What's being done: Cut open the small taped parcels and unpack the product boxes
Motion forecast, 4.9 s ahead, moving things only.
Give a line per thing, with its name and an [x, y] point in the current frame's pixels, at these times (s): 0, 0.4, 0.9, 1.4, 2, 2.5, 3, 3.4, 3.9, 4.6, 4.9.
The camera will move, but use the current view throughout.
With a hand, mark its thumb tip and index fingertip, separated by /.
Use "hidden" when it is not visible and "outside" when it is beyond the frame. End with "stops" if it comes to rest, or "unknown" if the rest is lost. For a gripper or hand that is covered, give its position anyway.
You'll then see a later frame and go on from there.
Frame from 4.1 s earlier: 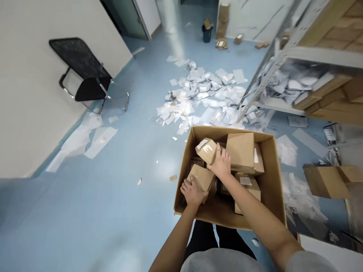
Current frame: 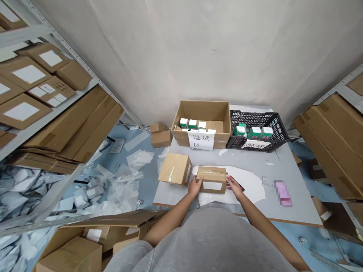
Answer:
left hand: [202, 176]/[198, 175] [203, 181]/[200, 175] [204, 180]/[199, 172] [209, 178]/[206, 170] unknown

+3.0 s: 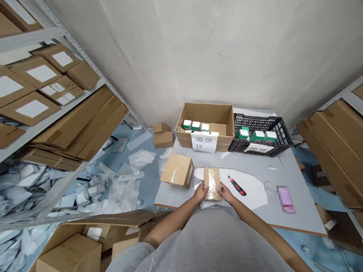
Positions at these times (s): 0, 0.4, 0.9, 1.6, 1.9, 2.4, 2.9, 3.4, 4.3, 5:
red and black utility knife: [238, 187] [238, 187] [238, 187] [238, 187] [238, 187] [238, 187] [238, 187] [238, 187] [233, 182] [224, 176]
left hand: [210, 187]/[208, 180] [208, 185]/[207, 176] [211, 183]/[208, 181] [211, 185]/[209, 181] [214, 194]/[210, 183] [212, 192]/[208, 176] [213, 190]/[207, 175] unknown
right hand: [216, 191]/[215, 181] [223, 177]/[219, 176] [216, 186]/[217, 179] [217, 195]/[221, 177] [218, 200]/[218, 183] [221, 189]/[223, 178] [217, 191]/[222, 176] [214, 200]/[215, 174] [235, 188]/[233, 183] [224, 178]/[223, 174]

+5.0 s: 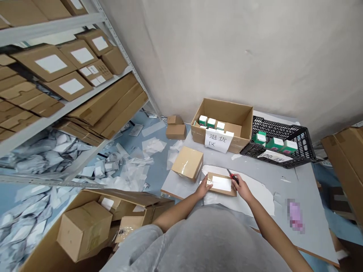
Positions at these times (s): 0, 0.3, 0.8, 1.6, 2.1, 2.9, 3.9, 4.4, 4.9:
red and black utility knife: [233, 178] [216, 183] [214, 182] [228, 185] [241, 190] [240, 195] [241, 189] [240, 202] [236, 199]
left hand: [213, 184]/[208, 173] [213, 182]/[209, 173] [212, 183]/[209, 173] [212, 183]/[208, 173] [211, 183]/[208, 173] [227, 185]/[229, 176] stops
right hand: [232, 180]/[231, 175] [215, 183]/[214, 182] [216, 184]/[214, 182] [232, 189]/[227, 187] [243, 192]/[239, 191] [239, 194]/[237, 194] [233, 189]/[237, 190] [238, 190]/[237, 195] [235, 187]/[233, 191]

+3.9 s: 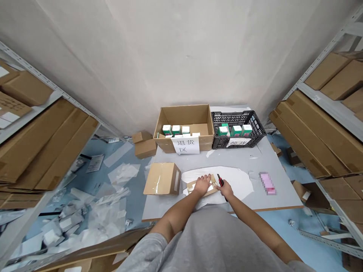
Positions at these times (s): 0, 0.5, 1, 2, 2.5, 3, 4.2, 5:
red and black utility knife: [221, 182] [223, 195] [219, 194] [223, 194] [220, 196] [219, 196] [216, 194] [213, 191]
right hand: [215, 185]/[220, 185] [219, 184]/[220, 190] [216, 183]/[216, 188] [217, 185]/[217, 189] [216, 186]/[215, 189] [217, 187]/[216, 191] [215, 185]/[212, 187] [214, 181]/[210, 183]

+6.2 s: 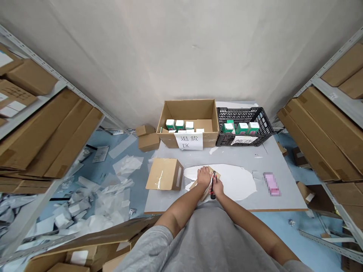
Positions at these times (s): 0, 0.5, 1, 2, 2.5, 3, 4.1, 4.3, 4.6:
red and black utility knife: [213, 187] [214, 186] [215, 184] [217, 180] [215, 179] [215, 179] [214, 179] [214, 179] [219, 180]
right hand: [215, 177]/[211, 179] [215, 176]/[211, 178] [215, 175]/[212, 178] [214, 182]/[218, 175] stops

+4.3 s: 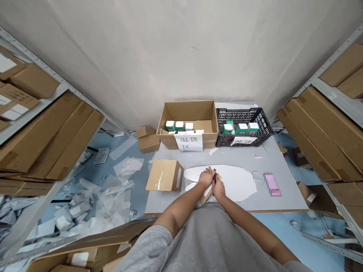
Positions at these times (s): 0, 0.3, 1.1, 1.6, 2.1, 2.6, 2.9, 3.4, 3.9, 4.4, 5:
small flat taped parcel with white label: [206, 190] [208, 188] [205, 179] stops
red and black utility knife: [214, 180] [219, 180] [219, 171] [220, 171] [220, 174] [224, 178] [226, 185] [225, 184] [224, 184] [223, 183] [228, 182]
left hand: [212, 173]/[210, 167] [214, 176]/[209, 168] [205, 178]/[207, 170] [206, 180]/[209, 172] [216, 188]/[213, 178] [216, 185]/[214, 177] [216, 181]/[215, 177] [216, 182]/[214, 179] [215, 181]/[215, 179] [215, 180]/[214, 178] [201, 188]/[203, 178]
right hand: [213, 180]/[217, 174] [218, 182]/[219, 176] [214, 174]/[218, 172] [213, 174]/[218, 173] [214, 175]/[218, 174] [220, 175]/[221, 176] [222, 184]/[221, 177] [222, 185]/[222, 178] [221, 185]/[220, 179] [221, 185]/[220, 178] [223, 182]/[225, 180]

